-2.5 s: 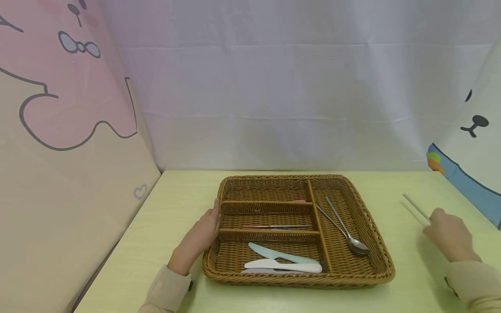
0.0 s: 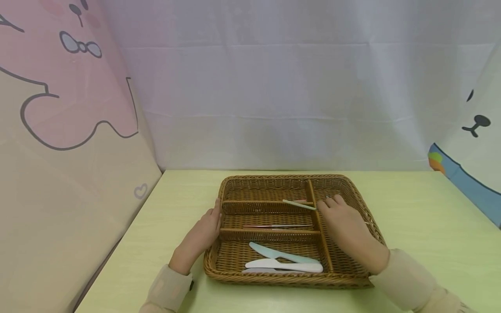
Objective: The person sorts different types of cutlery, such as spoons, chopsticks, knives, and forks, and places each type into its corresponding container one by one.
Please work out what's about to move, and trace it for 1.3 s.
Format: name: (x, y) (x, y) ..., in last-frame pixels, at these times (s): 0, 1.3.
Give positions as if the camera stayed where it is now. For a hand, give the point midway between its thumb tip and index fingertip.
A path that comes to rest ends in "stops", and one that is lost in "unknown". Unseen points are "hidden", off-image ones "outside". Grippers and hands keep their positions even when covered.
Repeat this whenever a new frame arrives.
pale green chopstick: (315, 209) (281, 225)
right hand: (322, 212) (291, 231)

